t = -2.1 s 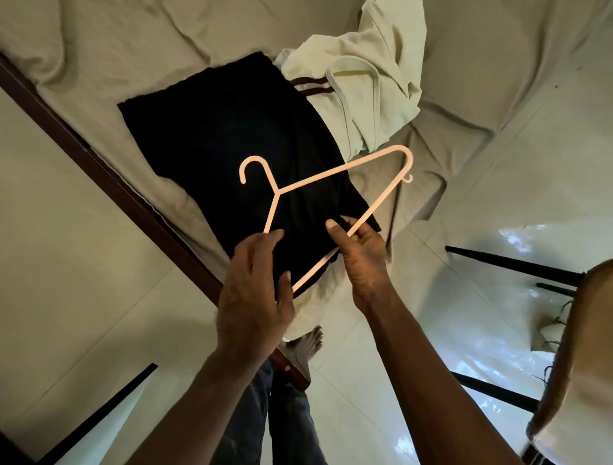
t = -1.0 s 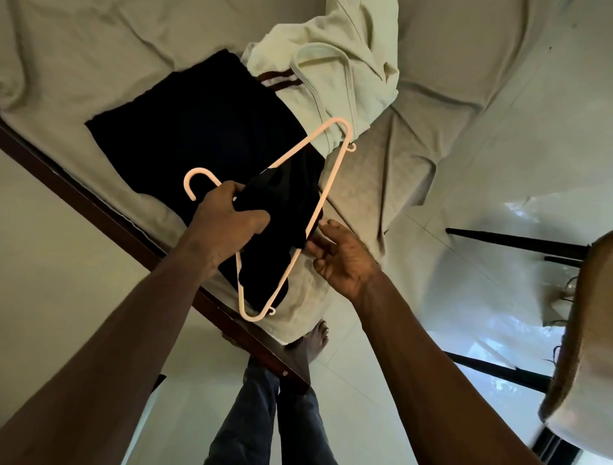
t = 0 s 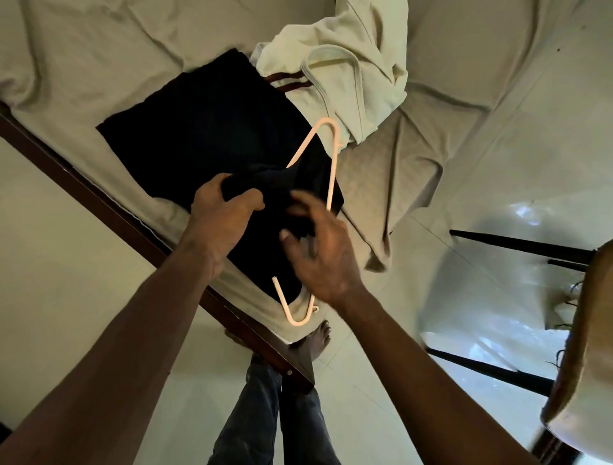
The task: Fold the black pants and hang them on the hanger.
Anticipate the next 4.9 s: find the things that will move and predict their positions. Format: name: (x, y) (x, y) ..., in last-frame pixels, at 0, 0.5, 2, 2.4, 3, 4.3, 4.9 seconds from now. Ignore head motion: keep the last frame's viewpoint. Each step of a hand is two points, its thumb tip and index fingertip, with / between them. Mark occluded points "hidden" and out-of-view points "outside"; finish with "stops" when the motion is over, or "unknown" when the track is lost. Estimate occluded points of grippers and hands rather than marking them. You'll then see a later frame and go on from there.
peach plastic hanger: (292, 213) (287, 216) (286, 226) (286, 226) (285, 228) (133, 90) (106, 50)
black pants: (228, 158) (233, 158) (243, 166) (238, 162) (236, 163) (239, 154) (227, 149)
left hand: (260, 197)/(256, 187) (258, 175)/(251, 156) (305, 219)/(299, 187) (318, 238)/(305, 211) (259, 228)/(253, 233) (117, 103)/(125, 92) (124, 105)/(86, 94)
right hand: (284, 229)/(300, 192) (316, 250)/(318, 243) (346, 235)/(367, 219) (351, 217)/(354, 202) (285, 230)/(316, 190) (290, 236)/(337, 187) (314, 190)/(345, 164)

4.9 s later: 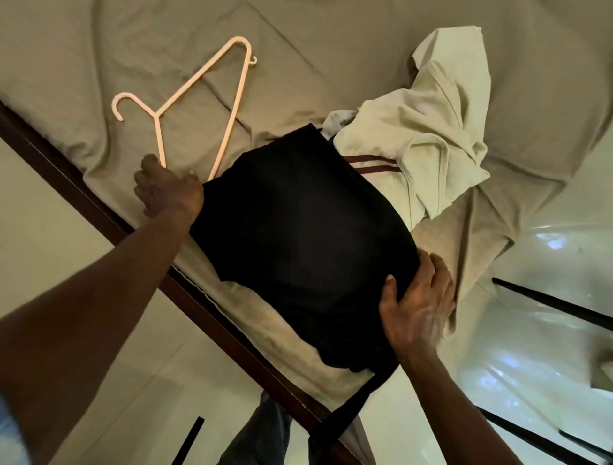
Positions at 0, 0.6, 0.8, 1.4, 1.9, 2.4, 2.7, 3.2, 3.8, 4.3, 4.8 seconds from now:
peach plastic hanger: (184, 127) (196, 125) (159, 88) (188, 116) (307, 223) (325, 304) (351, 333) (306, 301) (414, 339) (401, 334) (393, 325)
black pants: (308, 240) (298, 245) (295, 243) (300, 241) (316, 251) (331, 253) (342, 266) (344, 279) (344, 272) (332, 267) (323, 249)
left hand: (191, 173)/(154, 161) (192, 175)/(182, 168) (152, 147)/(145, 143) (180, 191)/(172, 185) (270, 280)/(267, 270) (316, 349)/(313, 380) (344, 387)/(328, 391) (331, 342)/(336, 330) (340, 366)/(369, 374) (359, 340)/(357, 338) (353, 338)/(348, 335)
right hand: (389, 275)/(423, 249) (322, 201)/(327, 193) (312, 215)/(326, 193) (304, 231)/(315, 180) (400, 309)/(414, 298) (384, 347)/(398, 322) (359, 360)/(375, 316) (336, 399)/(371, 330) (410, 341)/(400, 334) (418, 336)/(399, 325) (389, 316)/(425, 291)

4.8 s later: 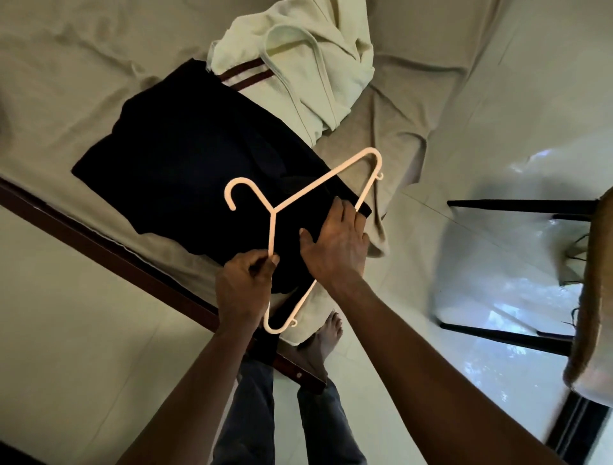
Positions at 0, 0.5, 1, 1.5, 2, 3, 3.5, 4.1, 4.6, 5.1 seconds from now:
peach plastic hanger: (299, 228) (290, 222) (238, 192) (178, 163) (124, 122) (34, 27) outside hidden hidden hidden
black pants: (220, 173) (222, 172) (229, 175) (243, 189) (232, 181) (207, 175) (128, 127) hidden hidden hidden
left hand: (273, 255)/(271, 256) (265, 252)/(263, 255) (219, 232)/(224, 234) (158, 200)/(167, 200) (114, 163)/(125, 165) (17, 68)/(35, 76) outside unknown
right hand: (303, 227)/(336, 197) (300, 229)/(319, 221) (302, 215)/(324, 197) (347, 208)/(381, 195) (208, 214)/(208, 146) (166, 102)/(194, 81) outside unknown

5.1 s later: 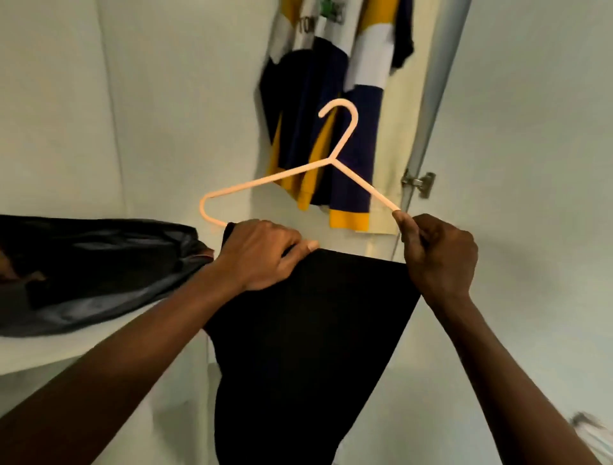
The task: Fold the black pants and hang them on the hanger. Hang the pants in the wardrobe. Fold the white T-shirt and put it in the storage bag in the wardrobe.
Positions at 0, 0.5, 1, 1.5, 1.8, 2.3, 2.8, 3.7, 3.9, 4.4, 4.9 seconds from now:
peach plastic hanger: (324, 190) (272, 63) outside outside outside outside outside hidden hidden hidden hidden
black pants: (302, 340) (244, 200) (281, 93) (309, 40) (306, 44) (301, 59) (311, 75) hidden hidden hidden hidden
left hand: (317, 243)/(286, 258) (256, 116)/(220, 128) (284, 11)/(269, 11) outside (336, 7)/outside (343, 57)/(350, 4) (394, 79)/(398, 53) outside outside outside outside
right hand: (402, 211)/(409, 242) (333, 81)/(333, 111) outside outside outside outside (422, 96)/(443, 53) outside outside outside outside

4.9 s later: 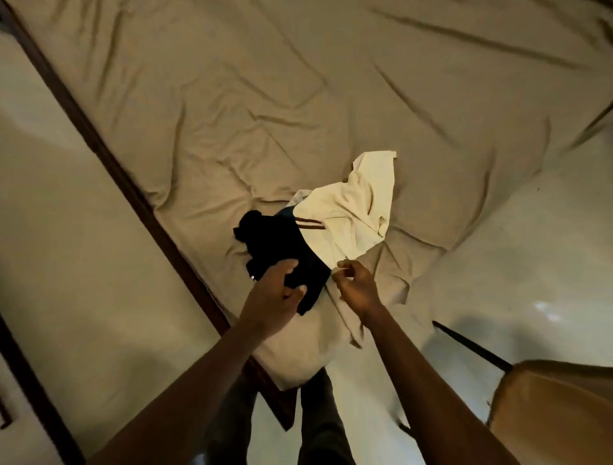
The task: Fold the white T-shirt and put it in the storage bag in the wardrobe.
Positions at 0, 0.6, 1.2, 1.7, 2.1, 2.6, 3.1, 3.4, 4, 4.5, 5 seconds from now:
off-white printed T-shirt: (351, 211) (342, 195) (281, 193) (264, 192) (272, 324) (404, 365) (303, 338) (294, 380) (244, 308) (324, 341) (294, 220)
left hand: (304, 286)/(295, 262) (290, 227)/(300, 182) (245, 92)/(253, 81) unknown
right hand: (333, 274)/(334, 269) (301, 224)/(298, 221) (292, 185)/(305, 138) (362, 236)/(374, 234) (469, 279)/(493, 264) (597, 288)/(561, 266) (358, 292)/(358, 299) (294, 348)/(303, 310) (444, 369)/(449, 368) (606, 239)/(585, 241) (456, 38)/(448, 36)

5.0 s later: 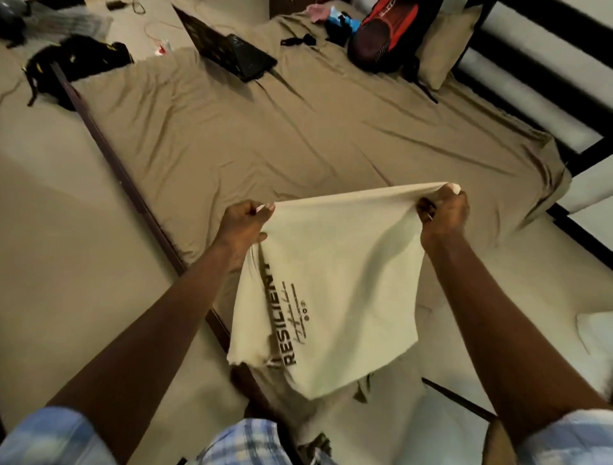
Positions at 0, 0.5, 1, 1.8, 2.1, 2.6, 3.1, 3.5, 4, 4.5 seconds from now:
off-white printed T-shirt: (330, 283) (330, 195) (328, 316) (311, 318) (308, 311) (263, 319) (257, 325) (282, 315) (295, 319) (295, 323)
left hand: (272, 205)/(268, 215) (250, 157)/(244, 167) (298, 377)/(289, 374) (258, 330)/(241, 325) (243, 313)/(238, 316) (188, 374)/(185, 365) (188, 371)/(186, 365) (207, 357)/(204, 356) (270, 380)/(262, 380) (298, 386)/(297, 385)
right hand: (443, 189)/(439, 188) (459, 134)/(458, 142) (408, 354)/(407, 364) (316, 342)/(311, 341) (280, 303)/(274, 304) (226, 286)/(209, 272) (203, 273)/(198, 269) (249, 320)/(245, 315) (358, 377)/(358, 384) (378, 382)/(379, 385)

